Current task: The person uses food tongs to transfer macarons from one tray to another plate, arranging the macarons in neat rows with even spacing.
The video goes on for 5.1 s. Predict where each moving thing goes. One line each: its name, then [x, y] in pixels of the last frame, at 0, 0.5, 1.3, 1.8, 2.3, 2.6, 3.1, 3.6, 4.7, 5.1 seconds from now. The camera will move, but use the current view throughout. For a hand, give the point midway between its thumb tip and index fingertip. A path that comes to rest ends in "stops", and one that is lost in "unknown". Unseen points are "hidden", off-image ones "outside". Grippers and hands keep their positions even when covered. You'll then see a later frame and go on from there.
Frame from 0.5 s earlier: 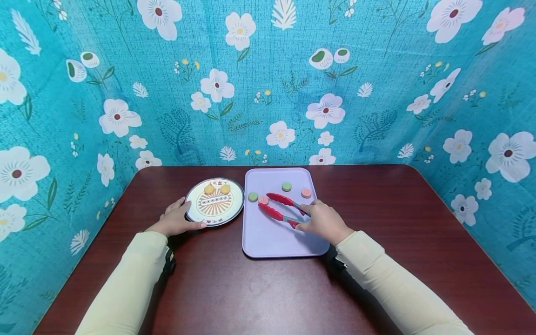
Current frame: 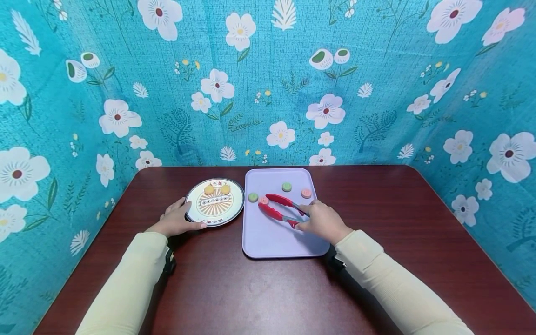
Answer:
red-tipped food tongs: [288, 210] [288, 210] [288, 210] [289, 210] [289, 209] [289, 209] [289, 207] [287, 204] [280, 199] [277, 198]
pink macaron: [264, 200] [264, 199] [264, 200] [265, 200] [265, 198] [265, 198] [264, 196] [262, 193] [256, 188] [253, 187]
right hand: [301, 219] [301, 218] [301, 219] [302, 219] [302, 218] [302, 217] [302, 216] [300, 214] [295, 209] [291, 208]

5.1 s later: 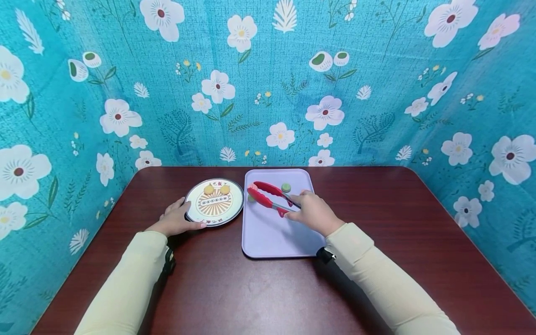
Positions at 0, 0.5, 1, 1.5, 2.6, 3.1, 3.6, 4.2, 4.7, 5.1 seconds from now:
red-tipped food tongs: [277, 198] [272, 197] [267, 196] [263, 194] [258, 192] [254, 192] [250, 192] [245, 192] [241, 196] [238, 198]
pink macaron: [253, 187] [248, 185] [243, 184] [239, 183] [235, 183] [231, 183] [228, 183] [223, 184] [221, 188] [218, 190]
right hand: [291, 208] [287, 205] [282, 203] [278, 202] [273, 201] [269, 200] [266, 199] [260, 200] [257, 206] [254, 207]

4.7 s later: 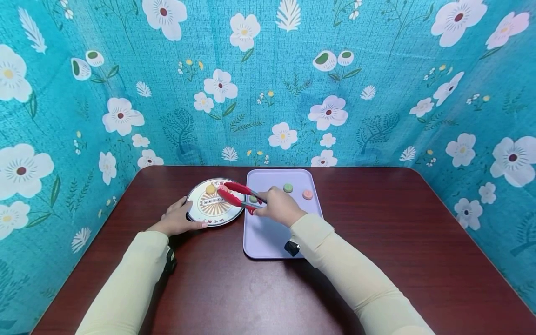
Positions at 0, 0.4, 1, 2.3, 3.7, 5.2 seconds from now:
red-tipped food tongs: [243, 196] [239, 198] [236, 199] [230, 202] [227, 203] [225, 203]
pink macaron: [223, 188] [219, 190] [215, 192] [211, 196] stops
right hand: [259, 207] [255, 208] [250, 207] [245, 209] [241, 211] [239, 210]

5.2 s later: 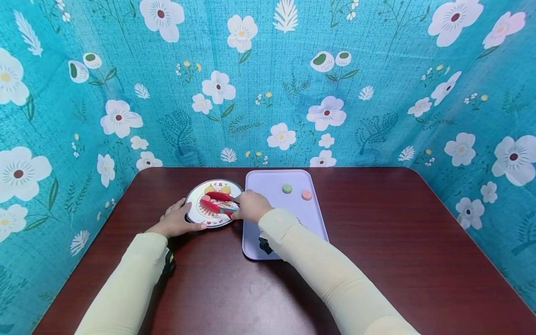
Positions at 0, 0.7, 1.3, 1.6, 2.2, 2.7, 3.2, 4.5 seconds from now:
red-tipped food tongs: [224, 204] [223, 205] [223, 204] [225, 204] [226, 203] [230, 202] [237, 202] [265, 202]
right hand: [238, 211] [238, 212] [239, 212] [241, 212] [243, 210] [247, 208] [254, 209] [280, 210]

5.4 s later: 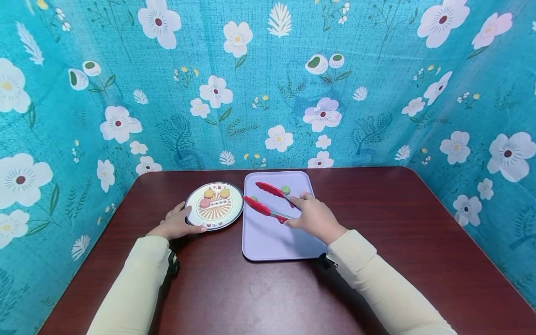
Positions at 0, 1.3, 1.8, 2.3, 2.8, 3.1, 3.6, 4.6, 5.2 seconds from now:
red-tipped food tongs: [276, 203] [296, 205] [302, 204] [309, 204] [313, 203] [317, 203] [321, 203] stops
right hand: [292, 212] [311, 215] [317, 214] [324, 214] [328, 214] [332, 213] [336, 212] [341, 213] [342, 214]

